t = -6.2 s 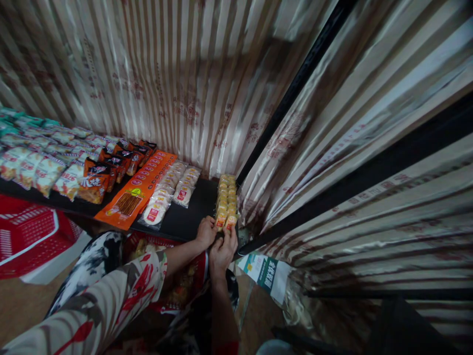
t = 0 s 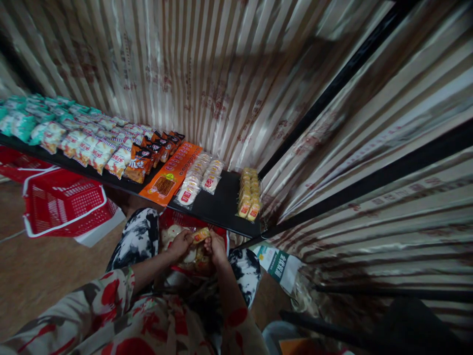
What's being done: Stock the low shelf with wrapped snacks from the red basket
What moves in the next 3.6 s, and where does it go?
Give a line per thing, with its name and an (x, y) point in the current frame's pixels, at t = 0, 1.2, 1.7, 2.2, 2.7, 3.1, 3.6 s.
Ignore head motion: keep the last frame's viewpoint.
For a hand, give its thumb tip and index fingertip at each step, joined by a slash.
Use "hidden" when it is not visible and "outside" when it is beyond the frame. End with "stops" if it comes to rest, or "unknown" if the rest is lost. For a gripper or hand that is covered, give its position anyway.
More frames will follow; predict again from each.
small yellow snack packet: (201, 236) (218, 231) (239, 221) (252, 220) (256, 217) stops
left hand: (195, 236)/(194, 236) (213, 237)/(216, 237) (232, 230)/(234, 229) (245, 227)/(247, 227) (252, 225)/(250, 228) (251, 224)/(250, 223) (250, 224)/(249, 222)
right hand: (211, 228)/(207, 238) (228, 225)/(225, 225) (239, 231)/(241, 225) (250, 231)/(248, 224) (255, 231)/(252, 224) stops

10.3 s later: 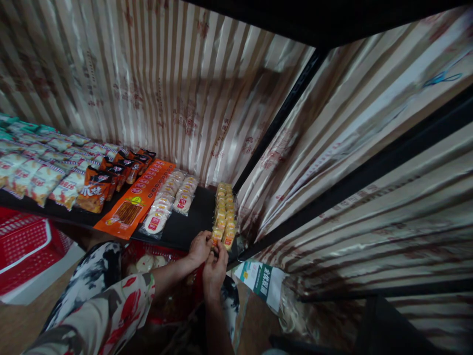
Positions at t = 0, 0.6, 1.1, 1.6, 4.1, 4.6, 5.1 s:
left hand: (210, 241)/(213, 239) (213, 238)/(216, 235) (214, 239)/(215, 238) (214, 239)/(215, 240) (133, 290)/(140, 292) (146, 274)/(149, 277) (151, 204)/(157, 196)

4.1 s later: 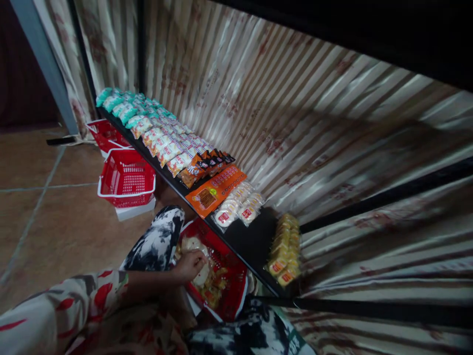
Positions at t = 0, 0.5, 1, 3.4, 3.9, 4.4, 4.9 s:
left hand: (203, 263)/(206, 268) (208, 257)/(210, 262) (230, 203)/(236, 199) (220, 181)/(224, 179) (228, 200)/(231, 193) (229, 200)/(232, 193) (238, 228)/(247, 218)

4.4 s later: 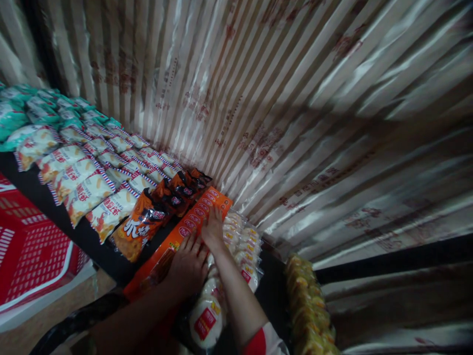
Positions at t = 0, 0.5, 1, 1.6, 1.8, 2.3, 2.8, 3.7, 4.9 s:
large flat orange snack packet: (182, 244) (182, 255) stops
white rice cracker packet with red label: (206, 320) (202, 323) (199, 326) (202, 295) (200, 292) (200, 291) (199, 290) (198, 285) (197, 285)
left hand: (207, 262)/(209, 245) outside/(243, 317) (221, 327)/(232, 302) (226, 317)/(230, 299) (224, 319)/(227, 300) (223, 316)/(226, 299) (223, 316)/(226, 297) (221, 312)/(226, 292) (221, 314)/(229, 292)
right hand: (211, 219)/(213, 205) (248, 282)/(249, 264) (229, 300)/(227, 283) (223, 237)/(229, 227) (219, 236)/(227, 226) (217, 235)/(227, 226) (216, 235)/(225, 224) (220, 227)/(232, 218) (219, 222)/(227, 215)

